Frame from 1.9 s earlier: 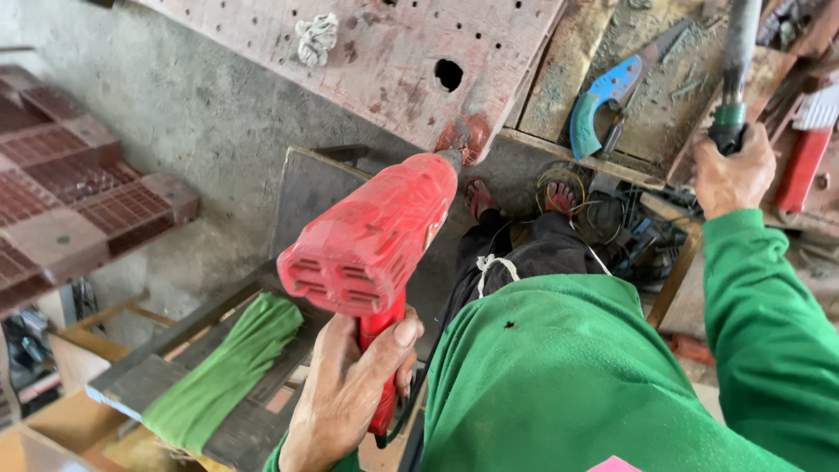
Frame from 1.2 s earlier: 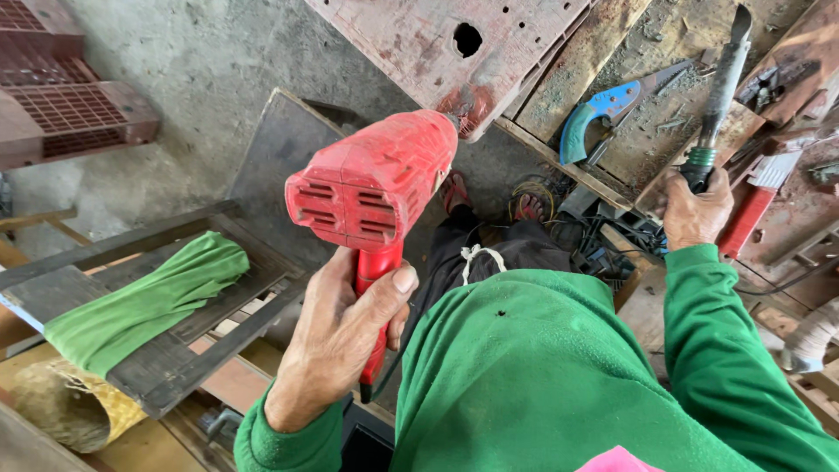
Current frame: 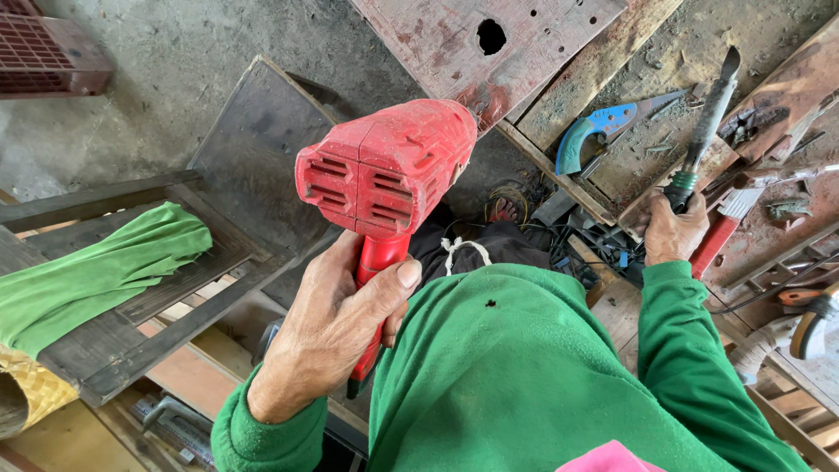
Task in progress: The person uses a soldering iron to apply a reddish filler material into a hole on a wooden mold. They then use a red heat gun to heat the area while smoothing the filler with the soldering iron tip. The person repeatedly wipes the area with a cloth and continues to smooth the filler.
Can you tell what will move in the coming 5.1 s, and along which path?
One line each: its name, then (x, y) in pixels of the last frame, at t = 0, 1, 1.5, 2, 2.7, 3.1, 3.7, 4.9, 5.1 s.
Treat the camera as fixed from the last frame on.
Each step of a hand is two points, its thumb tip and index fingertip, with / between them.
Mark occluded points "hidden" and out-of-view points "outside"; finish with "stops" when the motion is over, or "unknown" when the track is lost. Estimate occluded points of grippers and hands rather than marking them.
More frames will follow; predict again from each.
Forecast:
red heat gun: (385, 173) (384, 171) (377, 166) (372, 164) (368, 163) (365, 161) (372, 146) stops
soldering iron with green and black handle: (697, 147) (535, 17) (531, 15) (544, 62) (558, 216) stops
left hand: (410, 265)/(405, 267) (405, 261)/(400, 262) (397, 258)/(393, 263) (394, 254)/(389, 262) (388, 256)/(385, 249) (384, 257)/(382, 251) (388, 241)/(388, 238) stops
right hand: (655, 189)/(668, 188) (521, 51)/(536, 16) (512, 45)/outside (541, 134)/(560, 99) (553, 273)/(568, 251) stops

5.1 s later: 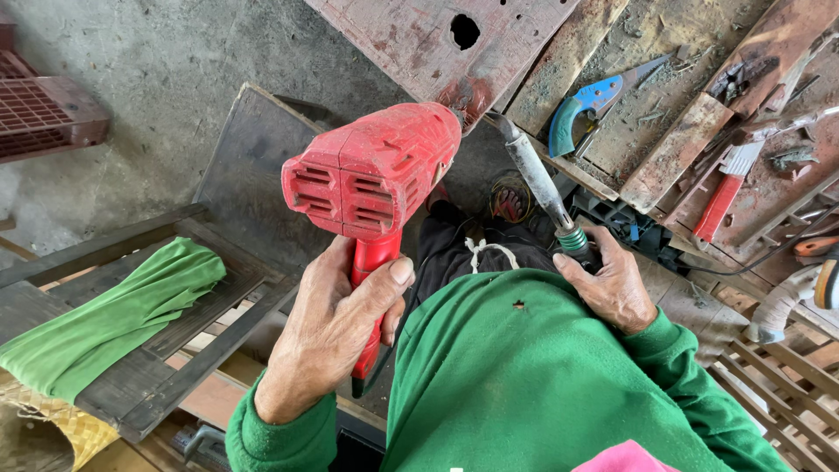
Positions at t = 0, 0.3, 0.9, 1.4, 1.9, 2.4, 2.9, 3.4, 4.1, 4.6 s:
red heat gun: (374, 174) (375, 176) (376, 178) (378, 178) (378, 178) (380, 184) (386, 191) (393, 189) (412, 195) (409, 195)
left hand: (402, 264)/(401, 252) (403, 266)/(402, 256) (405, 266)/(404, 257) (407, 265)/(404, 259) (406, 266)/(406, 257) (411, 269)/(408, 258) (422, 270)/(420, 258) (427, 265)/(428, 248) (442, 268)/(439, 244) (438, 273)/(440, 251)

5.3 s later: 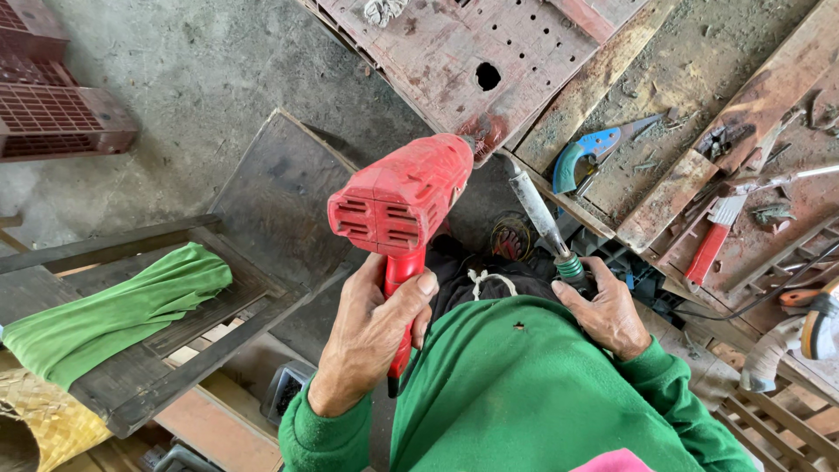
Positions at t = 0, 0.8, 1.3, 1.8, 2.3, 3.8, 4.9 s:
red heat gun: (400, 201) (406, 198) (408, 198) (409, 197) (407, 199) (384, 208) (342, 156)
left hand: (429, 277)/(428, 261) (432, 274)/(432, 257) (435, 273)/(434, 257) (435, 271)/(433, 258) (433, 275)/(433, 262) (416, 284)/(415, 278) (341, 235)/(348, 237)
right hand: (557, 287)/(572, 266) (556, 285)/(569, 263) (556, 285)/(570, 264) (556, 287)/(569, 266) (554, 286)/(567, 267) (559, 277)/(573, 255) (537, 283)/(551, 259)

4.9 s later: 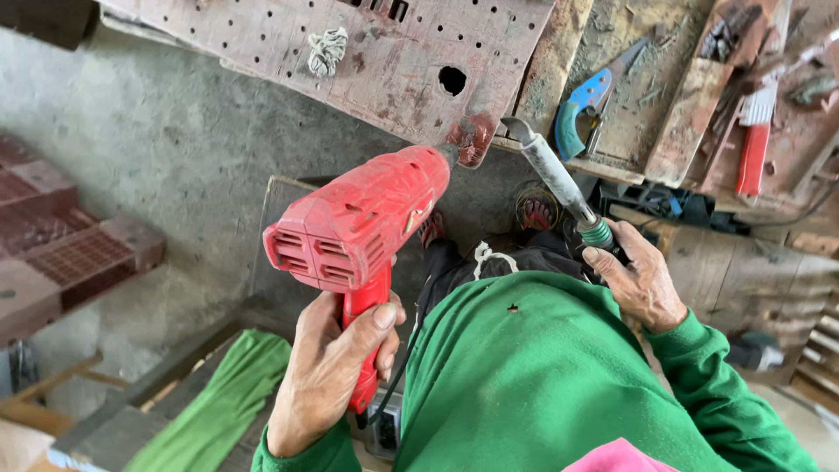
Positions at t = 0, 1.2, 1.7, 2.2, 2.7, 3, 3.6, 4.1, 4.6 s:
red heat gun: (359, 228) (331, 214) (333, 209) (334, 210) (340, 205) (348, 201) (348, 203) (346, 206) (342, 209)
soldering iron with green and black handle: (574, 202) (540, 211) (544, 195) (563, 192) (552, 218) (550, 222) (557, 218) (561, 199) (556, 209)
left hand: (389, 307)/(394, 297) (346, 297)/(353, 306) (349, 291)/(355, 297) (351, 287)/(358, 294) (357, 285)/(362, 302) (362, 282)/(366, 293) (362, 284)/(366, 293) (360, 284)/(365, 300) (357, 286)/(361, 304)
right hand: (589, 254)/(593, 224) (575, 271)/(583, 207) (581, 242)/(588, 191) (598, 250)/(611, 185) (581, 269)/(594, 216) (573, 270)/(586, 221) (590, 266)/(599, 216) (594, 261)/(602, 194) (591, 260)/(596, 202)

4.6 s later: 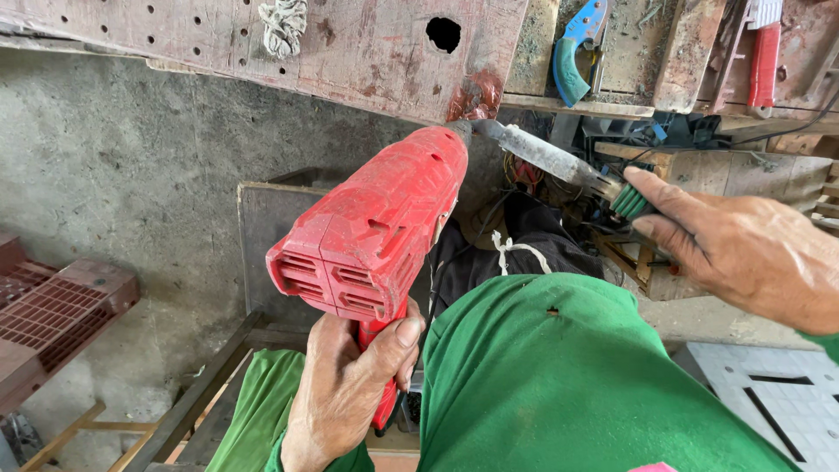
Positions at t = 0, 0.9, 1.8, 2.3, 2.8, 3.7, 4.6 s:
red heat gun: (371, 232) (372, 242) (376, 239) (378, 239) (374, 241) (361, 241) (340, 240)
soldering iron with green and black handle: (590, 178) (583, 154) (583, 156) (586, 149) (589, 152) (558, 211) (533, 226)
left hand: (412, 320)/(414, 332) (414, 327)/(416, 338) (417, 327)/(419, 335) (421, 329)/(422, 333) (421, 329)/(421, 336) (403, 329)/(405, 333) (364, 329)/(365, 340)
right hand: (639, 230)/(633, 164) (640, 200)/(631, 138) (640, 204)/(629, 138) (642, 201)/(636, 130) (642, 199)/(634, 135) (593, 290)/(598, 216) (549, 307)/(568, 237)

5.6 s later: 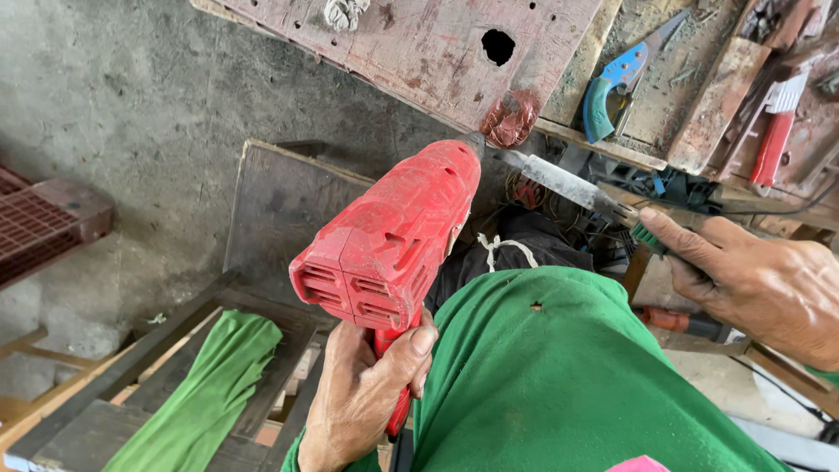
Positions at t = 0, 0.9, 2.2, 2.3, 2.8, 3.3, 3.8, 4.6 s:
red heat gun: (388, 243) (420, 267) (433, 272) (436, 272) (436, 273) stops
soldering iron with green and black handle: (604, 205) (610, 154) (605, 116) (603, 115) (603, 108) (603, 101) (617, 75) (610, 104)
left hand: (427, 330)/(426, 334) (476, 345)/(472, 349) (494, 344)/(494, 348) (496, 344)/(494, 348) (499, 343)/(496, 348) stops
right hand: (679, 273)/(648, 213) (700, 198)/(653, 152) (696, 142)/(642, 107) (698, 141)/(647, 107) (693, 132)/(646, 91) (697, 121)/(651, 85) (717, 104)/(678, 67) (708, 129)/(665, 88)

